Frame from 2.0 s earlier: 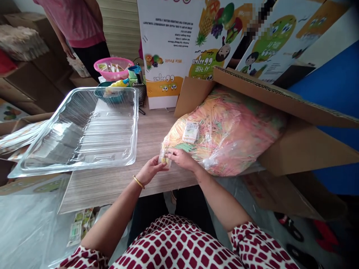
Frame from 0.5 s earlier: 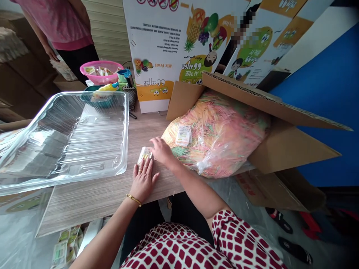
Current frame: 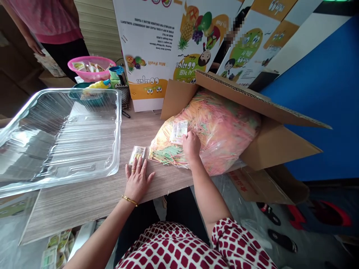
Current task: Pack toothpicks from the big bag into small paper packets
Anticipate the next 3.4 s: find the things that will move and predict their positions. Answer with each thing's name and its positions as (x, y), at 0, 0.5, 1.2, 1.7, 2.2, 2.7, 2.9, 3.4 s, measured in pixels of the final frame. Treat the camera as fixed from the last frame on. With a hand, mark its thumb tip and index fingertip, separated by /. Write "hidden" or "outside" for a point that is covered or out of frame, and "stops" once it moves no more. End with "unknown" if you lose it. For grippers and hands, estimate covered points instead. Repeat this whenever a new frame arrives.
small paper packet with red-patterned edge: (179, 133) (152, 160) (140, 167) (143, 168) hidden hidden hidden hidden
small white printed paper packet: hidden (175, 136) (150, 138) (159, 131) (178, 132) stops
left hand: (153, 172)/(148, 160) (147, 161)/(152, 157) (141, 165)/(141, 162) (143, 166)/(145, 164) (173, 155)/(177, 154) (174, 153)/(177, 150) (176, 152)/(178, 148) (178, 154)/(178, 149)
right hand: (185, 135)/(185, 137) (159, 159)/(162, 165) (157, 133)/(154, 133) (160, 131)/(161, 129) (179, 133)/(185, 128) (179, 128)/(179, 122) (183, 124)/(182, 119) (176, 134)/(176, 134)

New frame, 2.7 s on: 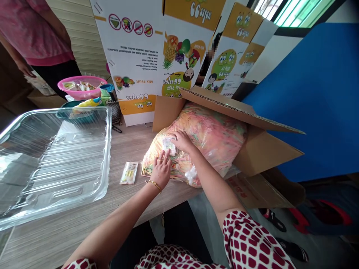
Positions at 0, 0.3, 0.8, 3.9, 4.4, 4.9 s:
stack of empty printed paper packets: hidden hidden hidden hidden (164, 120) (188, 127)
right hand: (171, 140)/(171, 135) (174, 137)/(173, 132) (169, 147)/(168, 147) (169, 153)/(167, 150) (169, 154)/(168, 151) (171, 154)/(170, 154)

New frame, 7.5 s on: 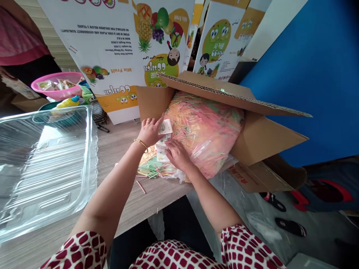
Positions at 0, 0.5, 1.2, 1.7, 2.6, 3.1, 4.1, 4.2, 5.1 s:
small paper packet with red-patterned edge: (162, 153) (161, 152) (146, 184) (107, 211) (117, 207) (117, 207) hidden hidden hidden
left hand: (162, 134)/(163, 117) (152, 135)/(154, 129) (140, 178)/(152, 175) (105, 209)/(113, 201) (114, 205)/(124, 199) (116, 205)/(122, 202) (148, 168)/(149, 169) (148, 168)/(149, 170) (147, 170)/(144, 174)
right hand: (166, 150)/(162, 146) (165, 149)/(161, 145) (150, 178)/(150, 177) (140, 182)/(142, 180) (145, 163)/(146, 160) (149, 157)/(148, 156) (149, 164)/(149, 163) (149, 163)/(149, 163) (153, 169)/(153, 167)

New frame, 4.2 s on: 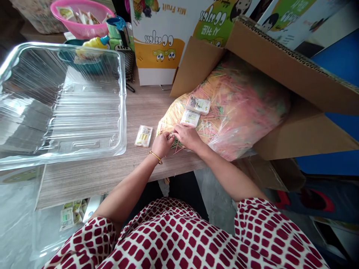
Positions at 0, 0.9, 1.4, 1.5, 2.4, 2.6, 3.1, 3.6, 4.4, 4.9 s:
small paper packet with red-patterned edge: hidden hidden hidden hidden (167, 145) (165, 145) (155, 144) (170, 116) (152, 151) (146, 157)
left hand: (173, 137)/(172, 139) (172, 138)/(169, 141) (171, 134)/(171, 137) (172, 134)/(172, 137) (171, 135)/(170, 137) (170, 137)/(169, 139) (163, 134)/(163, 138) (170, 107)/(171, 108) (151, 143)/(152, 142) (145, 150)/(145, 150)
right hand: (174, 133)/(174, 133) (177, 139)/(176, 138) (176, 139)/(175, 137) (175, 138)/(174, 136) (176, 133)/(174, 135) (176, 133)/(174, 135) (181, 129)/(180, 131) (180, 133)/(177, 132) (170, 132)/(169, 133) (164, 128)/(164, 127)

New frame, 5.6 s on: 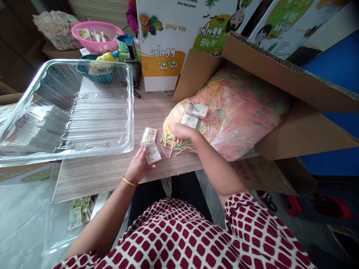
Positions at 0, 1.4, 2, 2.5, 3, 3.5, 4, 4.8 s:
small paper packet with red-patterned edge: (151, 152) (166, 147) (167, 145) (172, 147) (173, 148) (173, 148) (169, 145) (161, 140)
small bunch of coloured toothpicks: (173, 140) hidden (177, 138) (196, 126) (187, 137) (179, 141) hidden hidden
left hand: (149, 147)/(150, 143) (164, 147)/(167, 147) (168, 145)/(168, 146) (168, 149)/(172, 147) (170, 149)/(175, 147) (171, 147)/(175, 147) (168, 146)/(171, 144) (161, 141)/(164, 140)

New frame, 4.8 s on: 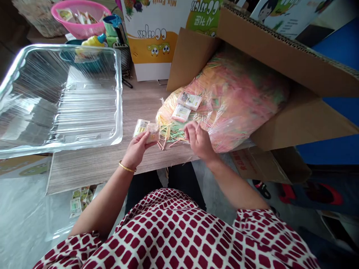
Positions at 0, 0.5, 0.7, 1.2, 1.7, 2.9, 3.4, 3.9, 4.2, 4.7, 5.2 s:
small paper packet with red-patterned edge: (151, 132) (156, 138) (160, 140) (160, 140) (155, 138) (160, 142) (161, 142) (159, 144) (156, 143) (158, 145) (139, 132)
left hand: (151, 133)/(155, 132) (154, 137)/(158, 136) (156, 142)/(159, 139) (161, 143)/(164, 145) (154, 137)/(158, 138) (158, 144)/(166, 142) (159, 146)/(163, 141) (157, 142)/(164, 141) (157, 144)/(161, 139) (155, 150)/(159, 142) (155, 156)/(150, 141)
right hand: (185, 132)/(180, 133) (170, 140)/(170, 141) (173, 141)/(173, 143) (158, 151)/(160, 156) (167, 140)/(167, 147) (168, 132)/(159, 127) (176, 137)/(167, 134) (162, 134)/(155, 131) (168, 126)/(164, 123) (158, 137)/(158, 137) (141, 124)/(141, 123)

